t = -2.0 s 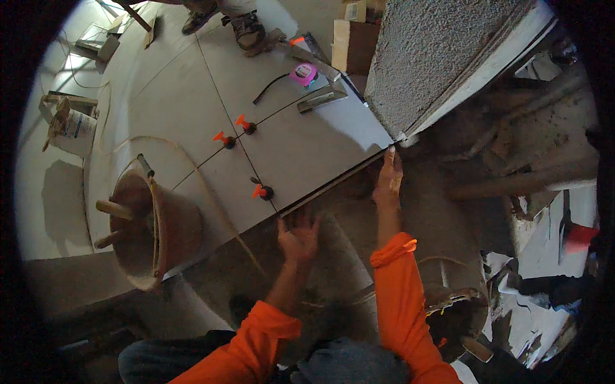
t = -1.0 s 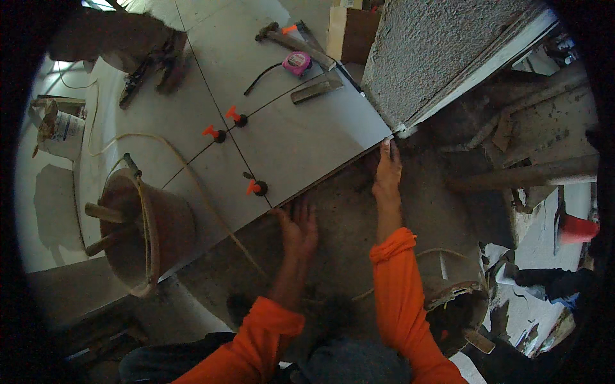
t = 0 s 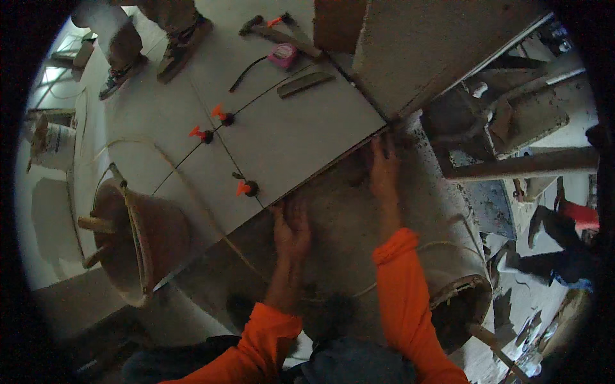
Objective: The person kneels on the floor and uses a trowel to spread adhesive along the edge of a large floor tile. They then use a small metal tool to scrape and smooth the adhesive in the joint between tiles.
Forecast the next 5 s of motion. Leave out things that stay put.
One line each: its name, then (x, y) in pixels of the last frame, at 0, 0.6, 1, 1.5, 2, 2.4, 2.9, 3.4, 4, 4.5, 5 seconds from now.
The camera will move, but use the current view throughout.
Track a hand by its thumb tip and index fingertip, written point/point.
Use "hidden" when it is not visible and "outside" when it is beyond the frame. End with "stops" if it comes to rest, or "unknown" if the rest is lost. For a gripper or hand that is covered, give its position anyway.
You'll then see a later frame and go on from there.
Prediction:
left hand: (271, 207)/(283, 197) (266, 206)/(279, 192) (279, 206)/(283, 194) (277, 205)/(283, 195) (278, 203)/(282, 193) (277, 201)/(282, 195) (277, 199)/(281, 192) (276, 197)/(280, 189) (284, 199)/(287, 194) (291, 193)/(297, 187) (298, 195)/(301, 189)
right hand: (376, 139)/(386, 132) (366, 142)/(372, 135) (354, 149)/(363, 141) (338, 161)/(338, 160) (340, 155)/(337, 154) (341, 151)/(338, 155) (339, 152)/(341, 152) (339, 154)/(337, 151) (333, 157)/(338, 157) (334, 161)/(340, 158) (311, 109)/(319, 107)

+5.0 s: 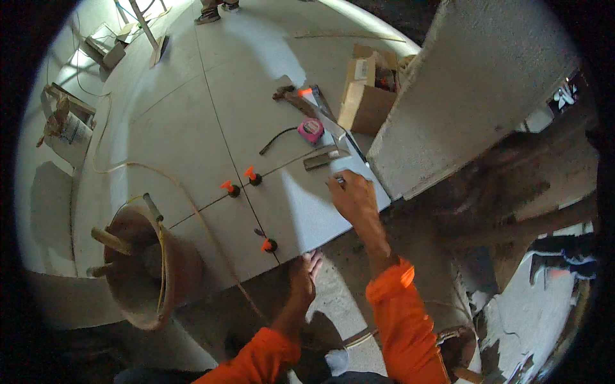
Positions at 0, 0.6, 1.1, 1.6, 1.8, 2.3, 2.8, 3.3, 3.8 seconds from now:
hammer with wooden handle: (307, 108) (307, 97) (353, 264) (366, 313) (354, 319) (383, 311) (366, 273) stops
long narrow tile strip: hidden hidden (337, 237) (336, 225) stops
left hand: (307, 255)/(309, 249) (313, 266)/(314, 258) (307, 256)/(307, 250) (298, 246)/(304, 239) (297, 243)/(305, 237) (296, 243)/(302, 234) (296, 245)/(303, 236) (309, 237)/(316, 228) (310, 237)/(326, 227)
right hand: (330, 183)/(337, 182) (302, 101)/(307, 91) (362, 245)/(355, 226) (391, 325)/(404, 312) (374, 347)/(387, 337) (402, 330)/(409, 319) (389, 296)/(387, 293) (383, 295)/(382, 295) (382, 302)/(383, 303)

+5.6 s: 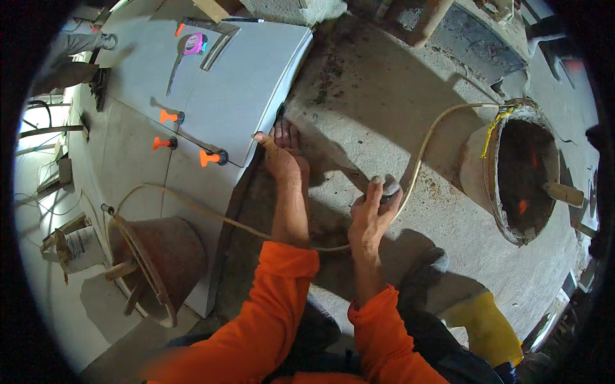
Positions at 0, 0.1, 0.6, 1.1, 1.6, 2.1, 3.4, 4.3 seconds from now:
hammer with wooden handle: (341, 164) (328, 165) (325, 173) (323, 173) (323, 172) (343, 166) (358, 119) (339, 150)
left hand: (253, 136)/(280, 122) (253, 137)/(281, 121) (248, 153)/(269, 137) (246, 154)/(268, 138) (247, 154)/(272, 137) (248, 155)/(268, 142) (257, 131)/(276, 115) (254, 136)/(285, 111)
right hand: (375, 178)/(378, 177) (369, 177)/(374, 175) (369, 187)/(376, 182) (366, 188)/(372, 184) (365, 189)/(370, 184) (380, 175)/(380, 175) (395, 139)/(395, 144) (383, 157)/(385, 159)

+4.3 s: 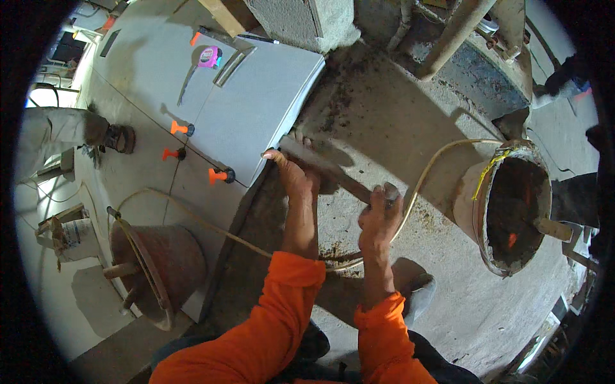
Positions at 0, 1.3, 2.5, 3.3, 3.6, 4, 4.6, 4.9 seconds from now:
hammer with wooden handle: (341, 178) (341, 182) (349, 161) (362, 176) (373, 170) (373, 170) (373, 170) (379, 168)
left hand: (261, 157)/(292, 133) (257, 167)/(280, 147) (263, 147)/(282, 134) (279, 147)/(291, 135) unknown
right hand: (382, 188)/(384, 190) (383, 195)/(384, 193) (386, 177)/(386, 176) (330, 181)/(337, 158) (263, 181)/(255, 159) (264, 183)/(258, 165) (273, 171)/(275, 154) (387, 182)/(405, 170)

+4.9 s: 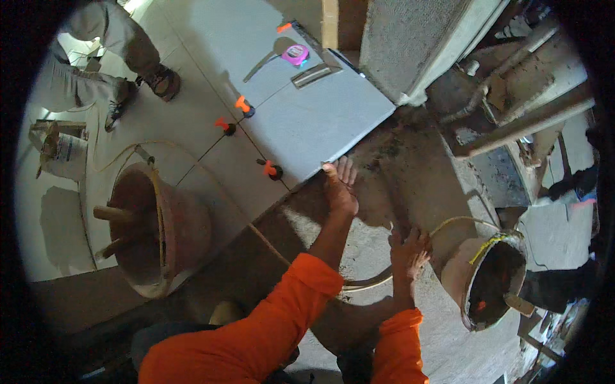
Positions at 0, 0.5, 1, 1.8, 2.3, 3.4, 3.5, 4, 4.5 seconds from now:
hammer with wooden handle: (399, 216) (372, 276) (339, 247) (332, 231) (332, 229) (354, 262) (354, 262) (354, 262) (359, 266)
left hand: (323, 167)/(337, 159) (320, 163)/(336, 154) (318, 160)/(332, 153) (319, 162)/(333, 153) (318, 162)/(334, 154) (333, 167)/(343, 160) (332, 168)/(342, 162) (326, 168)/(340, 156) (328, 166)/(349, 159)
right hand: (400, 229)/(417, 224) (388, 307)/(387, 293) (365, 276)/(363, 272) (345, 264)/(358, 256) (340, 262)/(351, 253) (275, 218)/(278, 214) (276, 215)/(280, 212) (284, 205)/(284, 208) (327, 166)/(336, 161)

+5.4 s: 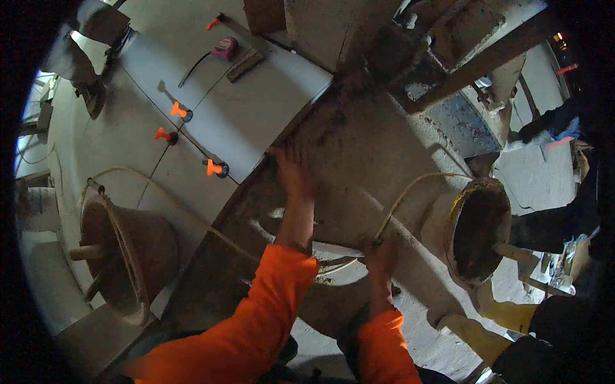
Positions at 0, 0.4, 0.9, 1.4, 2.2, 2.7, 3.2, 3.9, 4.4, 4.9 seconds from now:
hammer with wooden handle: (341, 249) (346, 240) (309, 219) (302, 213) (301, 209) (303, 208) (302, 208) (332, 242) stops
left hand: (270, 151)/(280, 141) (266, 150)/(276, 138) (264, 148)/(277, 136) (266, 148)/(279, 138) (264, 151)/(278, 137) (263, 151)/(278, 136) (268, 149)/(281, 138) (277, 152)/(291, 139) (284, 152)/(292, 141) (276, 153)/(289, 139)
right hand: (365, 238)/(385, 239) (378, 248)/(382, 252) (338, 247)/(345, 242) (328, 237)/(335, 233) (331, 234)/(338, 234) (329, 233)/(334, 233) (331, 235)/(335, 236) (236, 208)/(239, 202) (234, 213)/(239, 207) (229, 213)/(234, 200)

